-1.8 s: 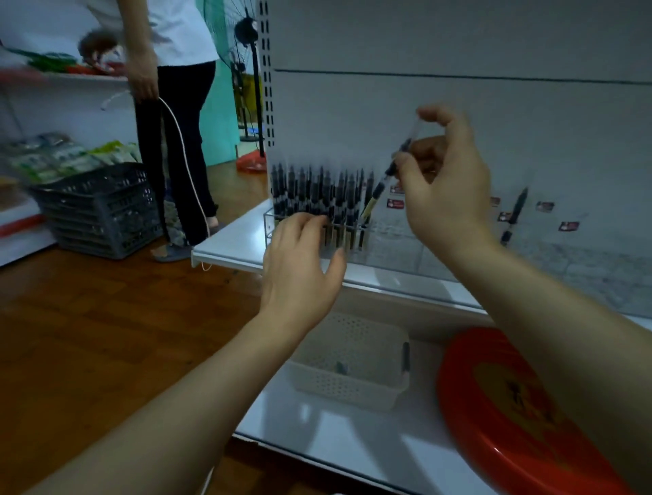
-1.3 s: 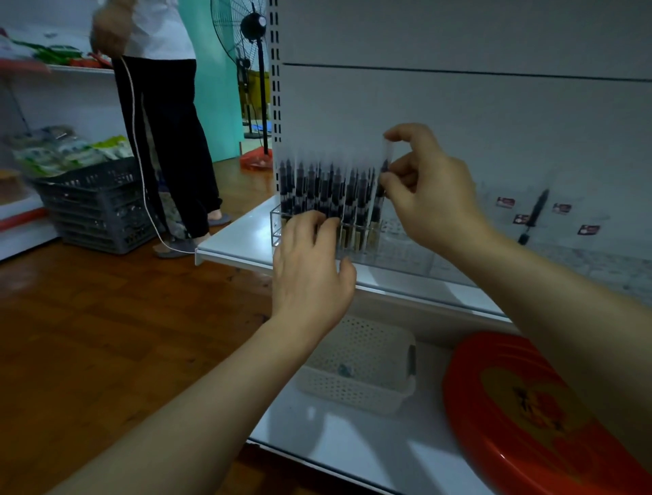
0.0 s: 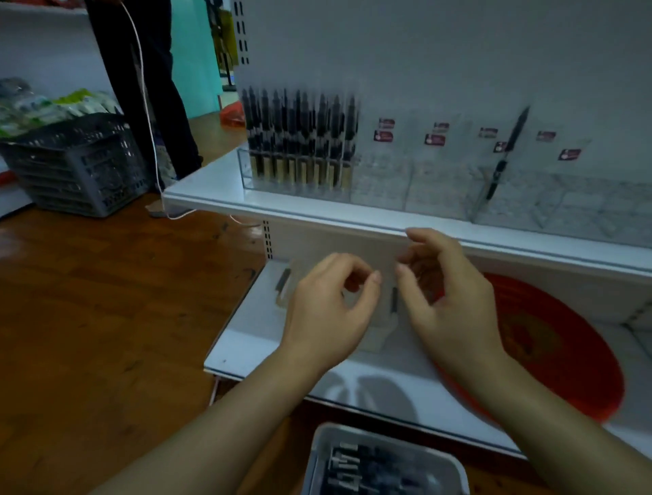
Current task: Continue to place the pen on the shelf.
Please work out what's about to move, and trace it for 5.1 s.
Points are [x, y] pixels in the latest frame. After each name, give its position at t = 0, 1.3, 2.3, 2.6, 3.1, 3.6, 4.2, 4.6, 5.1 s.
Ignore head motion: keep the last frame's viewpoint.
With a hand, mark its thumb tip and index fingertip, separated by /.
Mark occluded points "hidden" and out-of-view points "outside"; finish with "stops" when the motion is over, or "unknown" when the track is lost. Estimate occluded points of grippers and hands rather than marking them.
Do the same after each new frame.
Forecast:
black gel pen with clear cap: hidden [383, 469] [388, 362] [395, 313] [429, 127] [382, 108] [369, 144] stops
left hand: [373, 272]/[367, 282] [369, 487]/[370, 457] [382, 403]/[372, 394] [393, 357]/[381, 350] [366, 201]/[360, 189] [351, 184]/[335, 160] [346, 192]/[336, 163] [366, 198]/[357, 179] [381, 357]/[376, 333]
right hand: [400, 268]/[408, 232] [411, 471]/[403, 460] [402, 351]/[411, 327] [400, 302]/[417, 268] [448, 91]/[491, 41] [395, 58]/[409, 10] [375, 122]/[374, 68] [412, 145]/[422, 95] [396, 367]/[388, 340]

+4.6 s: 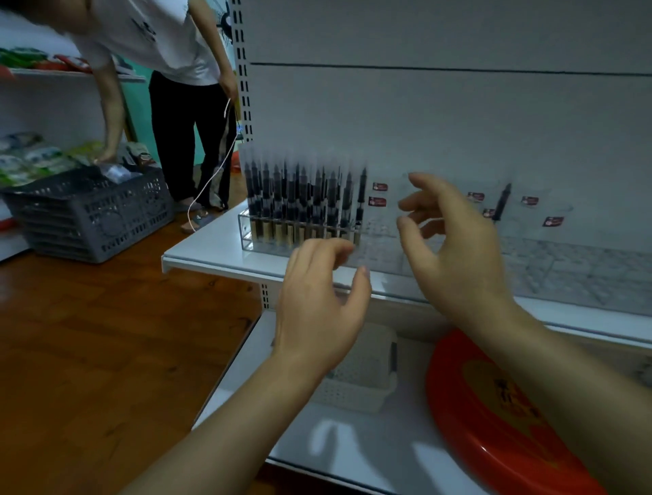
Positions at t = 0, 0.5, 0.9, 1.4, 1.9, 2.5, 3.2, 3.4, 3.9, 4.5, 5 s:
black gel pen with clear cap: hidden hidden hidden hidden outside [399, 443] [401, 341] [402, 308] [412, 158] [392, 164] [377, 206]
left hand: [362, 267]/[352, 247] [380, 428]/[375, 398] outside outside outside [381, 493]/outside [376, 392]/[387, 387] [379, 357]/[388, 347] [357, 244]/[342, 211] [346, 257]/[333, 221] [359, 258]/[337, 222]
right hand: [404, 217]/[412, 173] [397, 440]/[388, 407] outside outside outside [426, 434]/[424, 416] [422, 332]/[431, 302] [423, 292]/[437, 260] [439, 125]/[451, 92] [402, 133]/[407, 101] [383, 173]/[381, 147]

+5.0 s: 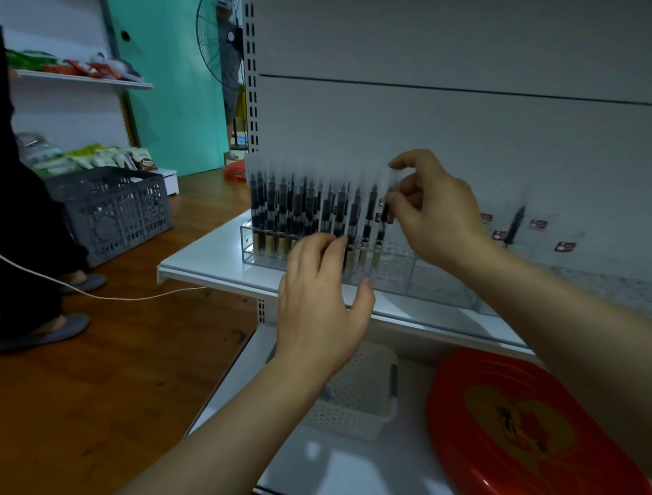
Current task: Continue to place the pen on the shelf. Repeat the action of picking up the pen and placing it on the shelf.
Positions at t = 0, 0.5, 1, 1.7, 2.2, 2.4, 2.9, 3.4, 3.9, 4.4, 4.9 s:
black gel pen with clear cap: hidden hidden hidden hidden outside outside [403, 474] [408, 418] [420, 300] [420, 186] [400, 212]
left hand: [365, 276]/[343, 238] [366, 273]/[346, 235] [386, 396]/[376, 377] outside outside outside outside [383, 470]/[389, 468] [397, 347]/[401, 340] [376, 265]/[364, 235] [371, 273]/[360, 240]
right hand: [393, 190]/[391, 163] [413, 202]/[416, 159] [417, 399]/[412, 373] outside outside outside [430, 467]/[436, 438] [433, 411]/[442, 389] [440, 287]/[464, 250] [438, 159]/[450, 120] [410, 187]/[414, 152]

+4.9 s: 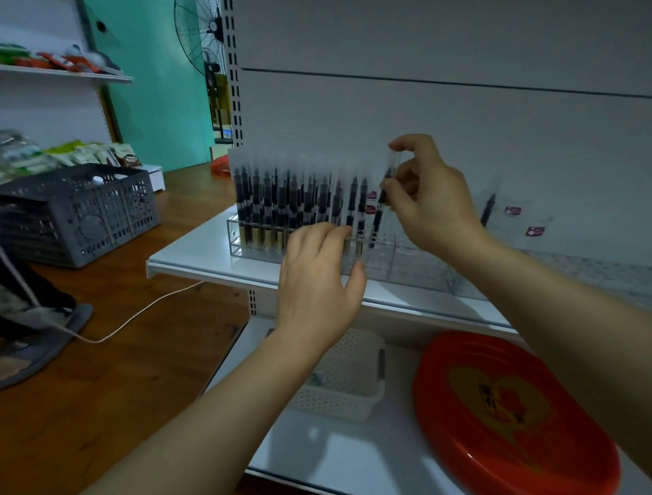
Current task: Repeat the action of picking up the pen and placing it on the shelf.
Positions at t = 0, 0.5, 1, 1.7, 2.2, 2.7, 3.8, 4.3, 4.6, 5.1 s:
black gel pen with clear cap: [382, 202] [381, 204] [374, 217] stops
black gel pen with clear cap: hidden hidden hidden hidden hidden outside [391, 372] [416, 250] [424, 173] [394, 204]
left hand: [355, 261]/[343, 230] [356, 262]/[343, 230] [363, 261]/[354, 231] [390, 480]/[383, 446] outside outside [387, 423]/[371, 424] [392, 304]/[383, 290] [384, 264]/[366, 227] [374, 262]/[359, 227]
right hand: [390, 178]/[392, 145] [390, 177]/[392, 144] [402, 192]/[408, 147] [399, 463]/[391, 436] outside outside [406, 364]/[419, 337] [443, 224]/[473, 191] [446, 145]/[467, 108] [403, 179]/[410, 145]

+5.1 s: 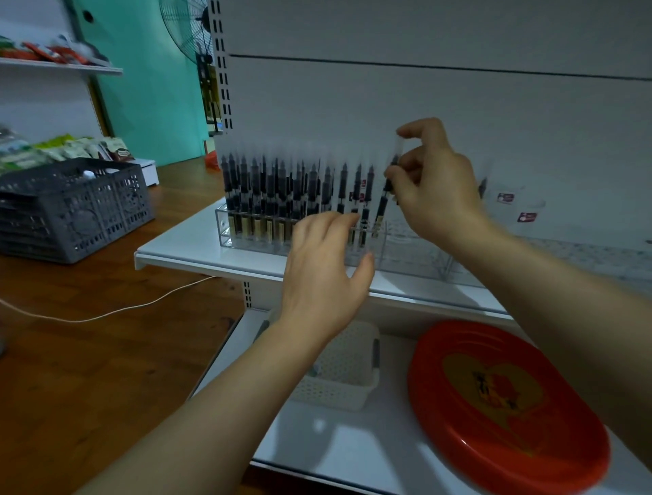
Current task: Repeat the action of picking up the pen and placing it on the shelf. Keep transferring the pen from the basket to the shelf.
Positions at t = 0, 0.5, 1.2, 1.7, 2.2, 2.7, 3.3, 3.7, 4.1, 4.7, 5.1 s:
black gel pen with clear cap: [387, 192] [383, 203] [380, 212] stops
black gel pen with clear cap: hidden hidden hidden hidden hidden outside [379, 459] [387, 409] [381, 355] [437, 185] [373, 164]
left hand: [365, 250]/[350, 215] [367, 254]/[351, 215] [374, 373]/[364, 357] outside/[366, 483] outside outside outside/[367, 494] [373, 468]/[373, 440] [366, 407]/[372, 378] [379, 271]/[375, 240] [343, 254]/[329, 219]
right hand: [393, 165]/[401, 130] [389, 179]/[394, 145] [390, 368]/[397, 336] outside/[381, 485] outside outside [396, 441]/[399, 427] [405, 392]/[409, 377] [399, 348]/[406, 319] [461, 156]/[491, 119] [388, 136]/[401, 102]

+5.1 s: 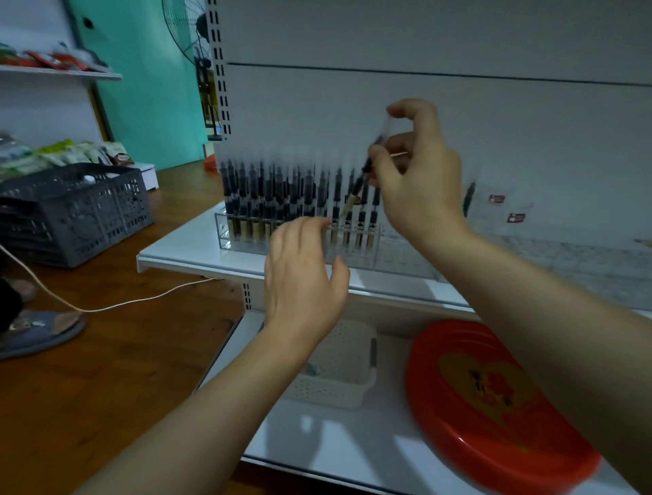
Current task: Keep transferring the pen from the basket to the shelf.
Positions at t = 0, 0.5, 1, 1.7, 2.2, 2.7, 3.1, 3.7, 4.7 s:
black gel pen with clear cap: [367, 168] [348, 185] [339, 200] [335, 206] stops
black gel pen with clear cap: hidden hidden hidden hidden hidden hidden outside [370, 473] [369, 340]
left hand: [337, 255]/[324, 222] [327, 254]/[316, 220] [323, 255]/[317, 219] [352, 330]/[348, 313] outside/[358, 486] outside outside outside [363, 380]/[362, 379]
right hand: [378, 142]/[390, 111] [352, 156]/[356, 126] [346, 175]/[334, 145] [374, 311]/[378, 284] outside/[367, 494] outside outside [389, 438]/[380, 416] [373, 326]/[383, 289]

